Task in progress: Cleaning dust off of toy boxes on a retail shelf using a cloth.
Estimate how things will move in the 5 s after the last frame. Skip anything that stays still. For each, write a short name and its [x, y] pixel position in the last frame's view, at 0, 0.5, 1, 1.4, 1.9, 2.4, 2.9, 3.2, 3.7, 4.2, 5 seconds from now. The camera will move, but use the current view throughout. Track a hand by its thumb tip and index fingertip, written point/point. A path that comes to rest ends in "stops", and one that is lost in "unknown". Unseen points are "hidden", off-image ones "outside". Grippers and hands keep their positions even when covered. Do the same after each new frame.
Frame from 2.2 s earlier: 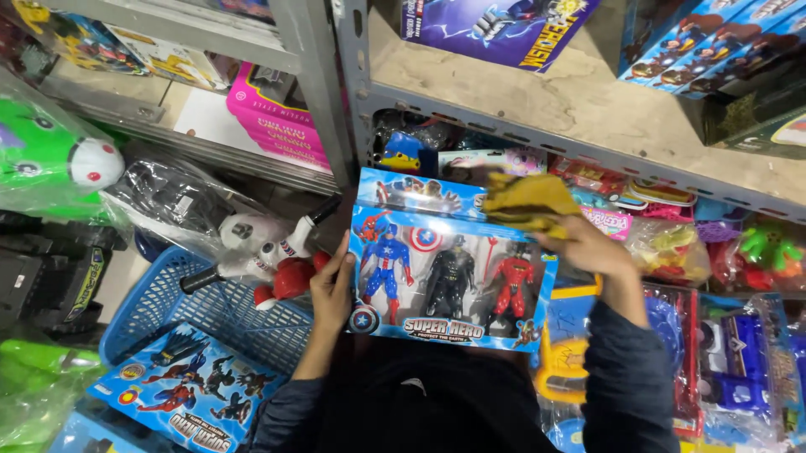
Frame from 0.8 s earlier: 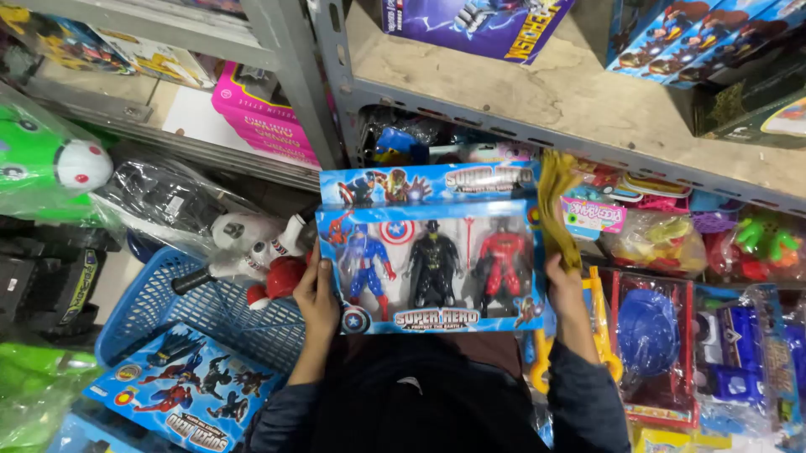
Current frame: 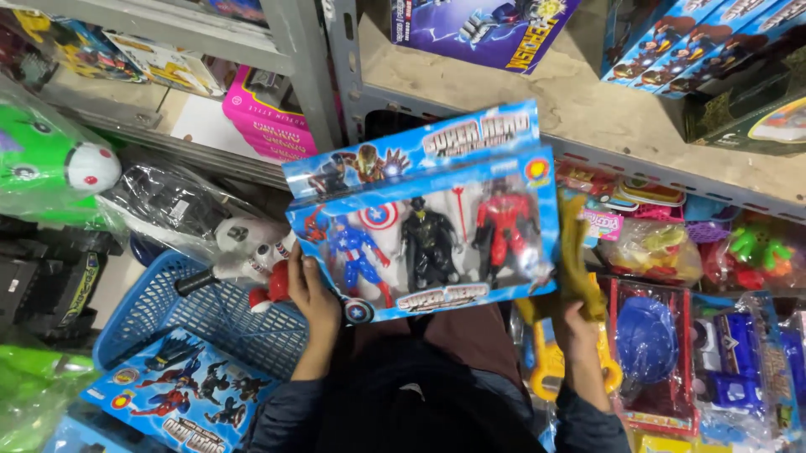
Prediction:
blue Super Hero action figure box: [426, 226] [467, 199] [463, 228] [421, 209] [422, 209] [419, 211] [436, 232] [425, 201] [414, 201] [397, 185] [446, 245]
yellow folded cloth: [573, 262] [629, 227] [591, 159] [530, 239] [528, 251] [524, 259] [537, 252] [537, 245] [521, 244] [523, 233] [569, 164]
left hand: [309, 257]/[302, 237] [351, 292]/[337, 267] [387, 295]/[380, 233] [375, 263]/[325, 203] [373, 266]/[308, 194] [369, 270]/[308, 197] [377, 282]/[323, 201] [378, 272]/[321, 196] [368, 272]/[312, 196] [369, 270]/[309, 204] [350, 247]/[334, 202]
right hand: [575, 294]/[574, 275] [577, 259]/[591, 242] [565, 218]/[599, 197] [508, 279]/[524, 254] [505, 299]/[537, 248] [504, 294]/[533, 249] [509, 289]/[538, 251] [517, 283]/[542, 244] [502, 291]/[526, 246] [519, 276]/[527, 244] [568, 218]/[600, 168]

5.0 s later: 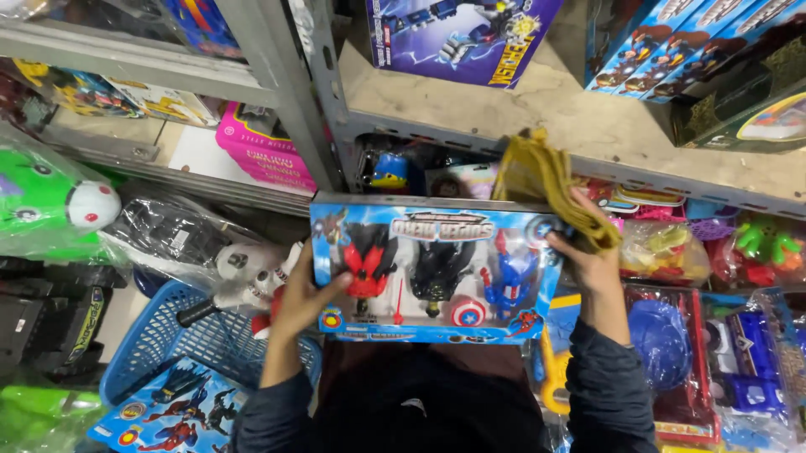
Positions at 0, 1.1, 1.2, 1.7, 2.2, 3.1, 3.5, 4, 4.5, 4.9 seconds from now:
blue Super Hero action figure box: [436, 269] [412, 260] [417, 260] [418, 268] [415, 263] [411, 264] [414, 266] [406, 263] [391, 247] [447, 225]
yellow folded cloth: [549, 186] [564, 242] [574, 203] [571, 215] [563, 228] [544, 282] [548, 278] [533, 273] [531, 258] [580, 178]
left hand: [343, 276]/[326, 233] [330, 276]/[297, 247] [333, 277]/[303, 249] [334, 280]/[298, 248] [332, 277]/[300, 248] [326, 278]/[293, 248] [329, 280]/[291, 250] [322, 278]/[287, 249] [313, 271]/[275, 243] [314, 288]/[313, 234]
right hand: [553, 238]/[579, 189] [546, 278]/[560, 232] [555, 261]/[576, 217] [549, 268]/[575, 223] [538, 284]/[569, 243] [528, 311]/[561, 268] [532, 304]/[565, 265] [524, 297]/[553, 256] [514, 287]/[524, 266] [587, 219]/[585, 147]

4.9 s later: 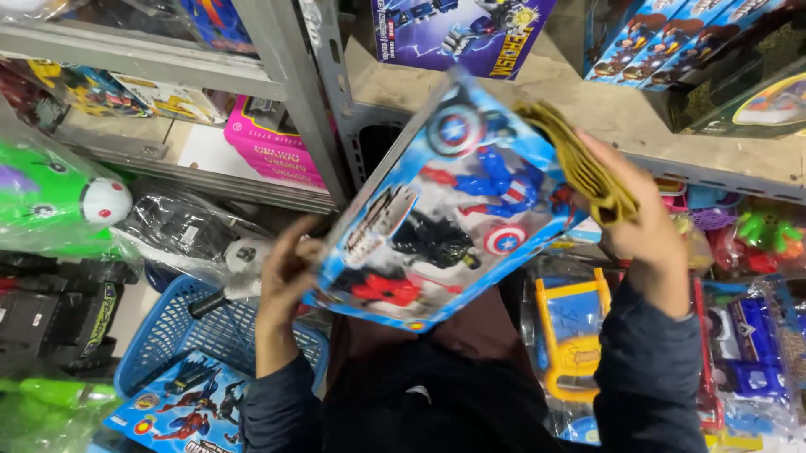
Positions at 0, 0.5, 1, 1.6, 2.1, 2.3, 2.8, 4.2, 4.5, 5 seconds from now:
blue Super Hero action figure box: [447, 211] [436, 234] [421, 227] [416, 222] [404, 216] [419, 230] [451, 261] [423, 246] [421, 255] [412, 253]
yellow folded cloth: [582, 161] [590, 120] [494, 288] [496, 266] [518, 297] [579, 241] [580, 210] [573, 240] [458, 292] [465, 272]
left hand: [315, 277]/[313, 223] [364, 279]/[342, 240] [369, 274]/[345, 241] [367, 276]/[343, 246] [357, 266]/[334, 237] [349, 260]/[337, 232] [344, 281]/[339, 234] [330, 324]/[318, 295] [341, 319]/[334, 293] [343, 320]/[321, 281]
right hand: [589, 203]/[588, 129] [572, 172]/[602, 132] [489, 320]/[494, 278] [484, 318]/[495, 269] [526, 324]/[531, 297] [586, 272]/[588, 267] [557, 224]/[580, 199] [572, 266]/[589, 252] [459, 332]/[433, 292] [455, 309]/[439, 274]

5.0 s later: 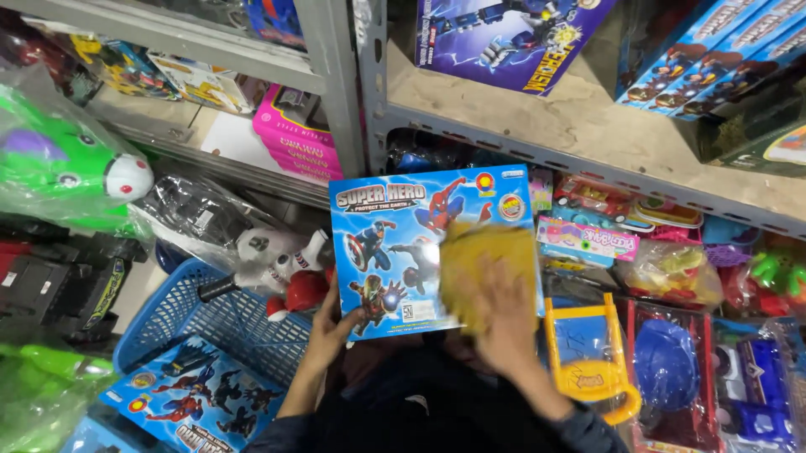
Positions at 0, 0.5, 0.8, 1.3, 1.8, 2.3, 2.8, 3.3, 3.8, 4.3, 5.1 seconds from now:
blue Super Hero action figure box: [435, 252] [440, 265] [443, 268] [444, 272] [442, 273] [440, 270] [444, 269] [448, 264] [446, 269] [446, 272] [438, 272]
yellow folded cloth: [489, 274] [537, 214] [458, 241] [412, 234] [400, 198] [489, 224] [410, 242] [427, 297] [524, 291] [521, 286] [555, 221]
left hand: [361, 312]/[342, 272] [363, 316]/[347, 271] [358, 314]/[344, 276] [341, 304]/[341, 279] [317, 314]/[340, 284] [313, 313]/[339, 279] [313, 317]/[340, 283] [347, 303]/[321, 274] [355, 303]/[340, 278] [360, 310]/[342, 282] [348, 317]/[334, 292]
right hand: [475, 311]/[462, 274] [491, 244]/[501, 202] [450, 275]/[441, 237] [422, 283]/[386, 242] [384, 256]/[359, 219] [438, 279]/[432, 238] [402, 292]/[377, 252] [443, 340]/[401, 321] [493, 344]/[472, 305] [483, 340]/[479, 291] [510, 268]/[519, 222]

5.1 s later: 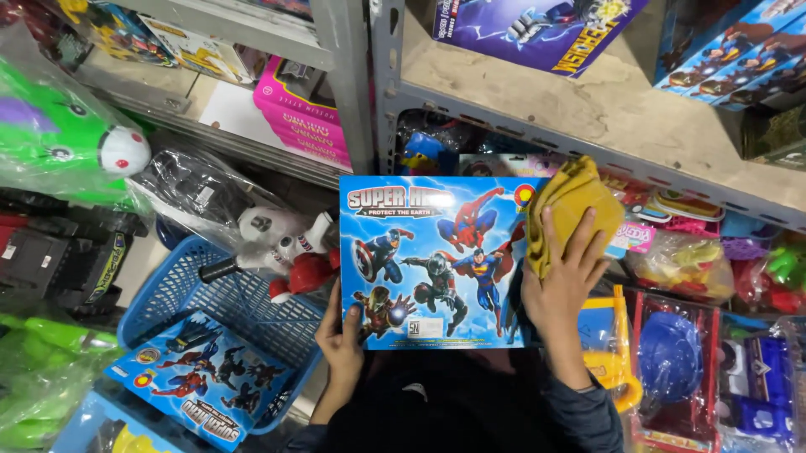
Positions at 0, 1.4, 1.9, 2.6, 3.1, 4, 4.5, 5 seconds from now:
yellow folded cloth: [572, 214] [395, 313] [493, 314] [454, 270] [375, 249] [528, 266] [521, 273] [427, 213]
left hand: [353, 306]/[338, 280] [311, 334]/[343, 288] [353, 301]/[337, 276] [337, 306]/[335, 281] [328, 321]/[347, 308] [344, 311]/[332, 285] [356, 308]/[338, 283] [332, 317]/[335, 287]
right hand: [522, 261]/[535, 214] [416, 349]/[369, 335] [489, 355]/[468, 316] [443, 305]/[425, 269] [387, 288]/[351, 266] [476, 326]/[465, 286] [489, 311]/[481, 270] [408, 261]/[384, 223]

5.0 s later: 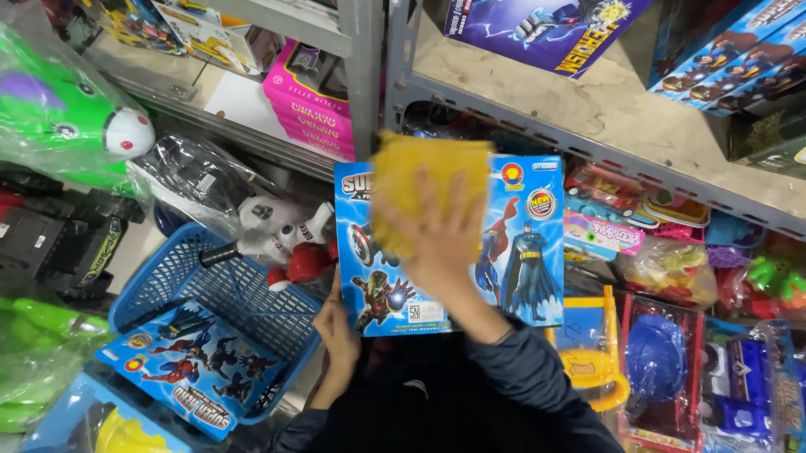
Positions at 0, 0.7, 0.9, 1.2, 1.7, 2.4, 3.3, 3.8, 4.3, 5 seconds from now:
blue Super Hero action figure box: [451, 245] [464, 237] [465, 233] [504, 257] [541, 264] [452, 255] [448, 254] [445, 250] [441, 241] [441, 244]
yellow folded cloth: [431, 194] [444, 266] [447, 250] [556, 249] [685, 297] [576, 266] [536, 213] [416, 222] [375, 268] [549, 252]
left hand: [336, 299]/[338, 269] [368, 323]/[363, 275] [377, 330]/[401, 273] [462, 327]/[473, 280] [461, 276]/[397, 213] [371, 275]/[336, 229] [350, 268]/[332, 232] [315, 270]/[326, 237] [307, 272]/[324, 240] [350, 263]/[322, 227]
right hand: [412, 243]/[388, 203] [423, 327]/[402, 279] [421, 330]/[410, 279] [511, 360]/[525, 285] [666, 350]/[648, 350] [539, 311]/[547, 256] [480, 254]/[481, 210] [389, 273]/[372, 232] [379, 319]/[339, 292] [501, 305]/[491, 265]

